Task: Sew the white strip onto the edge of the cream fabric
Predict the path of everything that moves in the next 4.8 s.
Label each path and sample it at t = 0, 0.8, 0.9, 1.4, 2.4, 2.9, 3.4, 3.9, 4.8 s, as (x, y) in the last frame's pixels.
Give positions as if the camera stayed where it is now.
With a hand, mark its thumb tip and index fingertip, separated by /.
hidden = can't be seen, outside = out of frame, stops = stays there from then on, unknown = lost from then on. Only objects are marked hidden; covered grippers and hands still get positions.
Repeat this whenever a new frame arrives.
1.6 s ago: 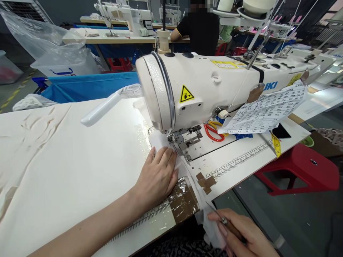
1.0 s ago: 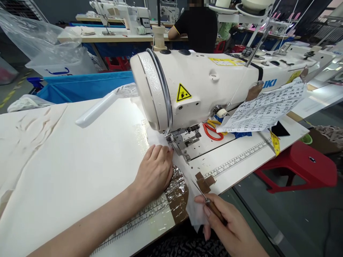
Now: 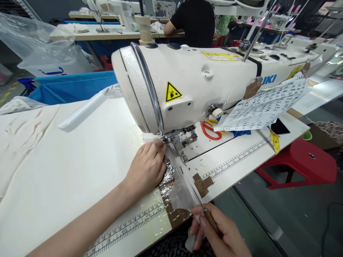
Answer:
wooden-handled awl: (205, 211) (194, 200) (192, 199) (194, 251) (180, 164) (178, 163) (179, 161) (179, 161) (177, 165)
cream fabric piece: (180, 189) (175, 181) (175, 181) (172, 182) (168, 166) (167, 164) (169, 163) (169, 163) (170, 168)
left hand: (163, 158)/(167, 146) (167, 165)/(171, 151) (167, 164)/(170, 150) (160, 152)/(166, 149) (164, 149)/(164, 148) stops
right hand: (200, 212)/(190, 215) (189, 203)/(179, 202) (188, 203)/(178, 201) outside/(162, 238) (183, 167)/(178, 162) (182, 167)/(177, 161) (182, 167)/(177, 160) stops

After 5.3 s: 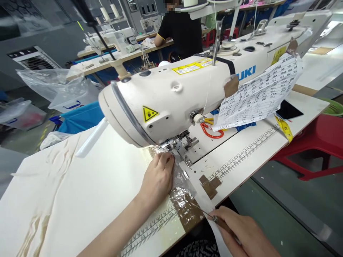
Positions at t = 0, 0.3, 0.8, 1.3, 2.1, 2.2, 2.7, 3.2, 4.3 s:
wooden-handled awl: (194, 181) (203, 190) (220, 208) (217, 205) (198, 183) (197, 182) (188, 173) (184, 173) (181, 164)
cream fabric piece: (189, 188) (190, 188) (200, 199) (199, 205) (190, 203) (189, 203) (183, 194) (176, 190) (173, 177)
left hand: (171, 165)/(176, 158) (166, 171)/(174, 158) (167, 168)/(173, 156) (168, 166)/(172, 155) (163, 164)/(174, 158) (163, 165)/(174, 159) (166, 168)/(175, 162) (165, 166)/(171, 155) (167, 154)/(167, 156)

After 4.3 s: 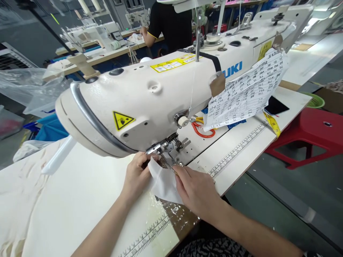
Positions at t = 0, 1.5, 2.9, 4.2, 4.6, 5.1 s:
wooden-handled awl: (173, 168) (173, 168) (185, 188) (188, 195) (183, 191) (175, 183)
cream fabric piece: (164, 183) (164, 181) (170, 195) (179, 196) (179, 190) (171, 182)
left hand: (156, 158)/(157, 160) (157, 159)/(157, 160) (155, 168)/(166, 162) (166, 182)/(167, 163) (168, 186)/(170, 166) (162, 177)/(164, 161)
right hand: (178, 176)/(173, 170) (178, 175)/(173, 170) (192, 193)/(184, 186) (198, 197)/(187, 191) (194, 195)/(184, 193) (184, 186)/(177, 181)

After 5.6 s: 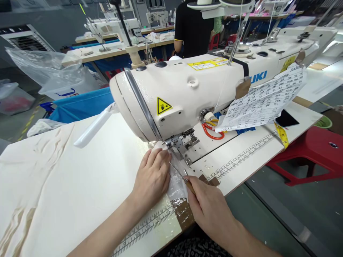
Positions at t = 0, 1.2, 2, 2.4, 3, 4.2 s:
wooden-handled awl: (186, 182) (208, 179) (202, 175) (179, 176) (176, 166) (183, 176)
cream fabric piece: (176, 180) (160, 152) (154, 149) (151, 146) (149, 144) (138, 130)
white strip: hidden (199, 192) (199, 192) (179, 167) (177, 163) (178, 167)
left hand: (167, 166)/(171, 155) (178, 177)/(178, 161) (177, 173)/(176, 156) (171, 168)/(172, 154) (169, 165)/(171, 152) outside
right hand: (191, 188)/(182, 180) (208, 182)/(201, 181) (205, 183)/(198, 172) (179, 181)/(173, 176) (179, 177)/(173, 170) (186, 189)/(183, 169)

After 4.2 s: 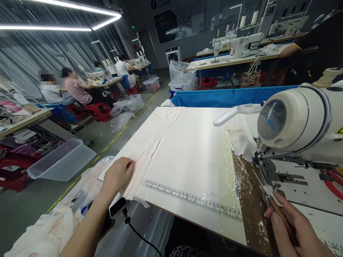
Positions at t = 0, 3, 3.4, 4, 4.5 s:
wooden-handled awl: (270, 199) hidden hidden hidden outside
cream fabric piece: (140, 166) (275, 229) (283, 228) (289, 234) (283, 220)
left hand: (134, 162)/(133, 165) (259, 185)/(258, 166) (264, 192)/(264, 175) stops

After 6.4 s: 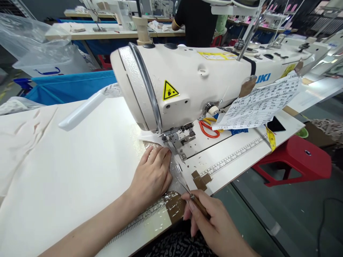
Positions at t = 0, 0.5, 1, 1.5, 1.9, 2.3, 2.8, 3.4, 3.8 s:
wooden-handled awl: (192, 197) (199, 215) (217, 233) (217, 226) (216, 225) (215, 223) (207, 222) (175, 240) (158, 228)
cream fabric piece: (176, 180) (183, 182) (184, 181) (184, 185) (202, 207) (190, 187) (189, 186) (163, 194) (162, 173)
left hand: (168, 166)/(171, 151) (166, 161)/(167, 147) (168, 161)/(168, 148) (168, 162)/(169, 148) (168, 163)/(168, 148) (169, 162)/(169, 149) (168, 162)/(169, 148) (161, 152)/(170, 146) (165, 147)/(165, 147)
right hand: (189, 202)/(181, 203) (209, 217)/(193, 203) (221, 231)/(205, 226) (213, 230)/(202, 226) outside (218, 221)/(205, 215) (205, 221)/(194, 215) (191, 254)/outside (168, 230)/(155, 225)

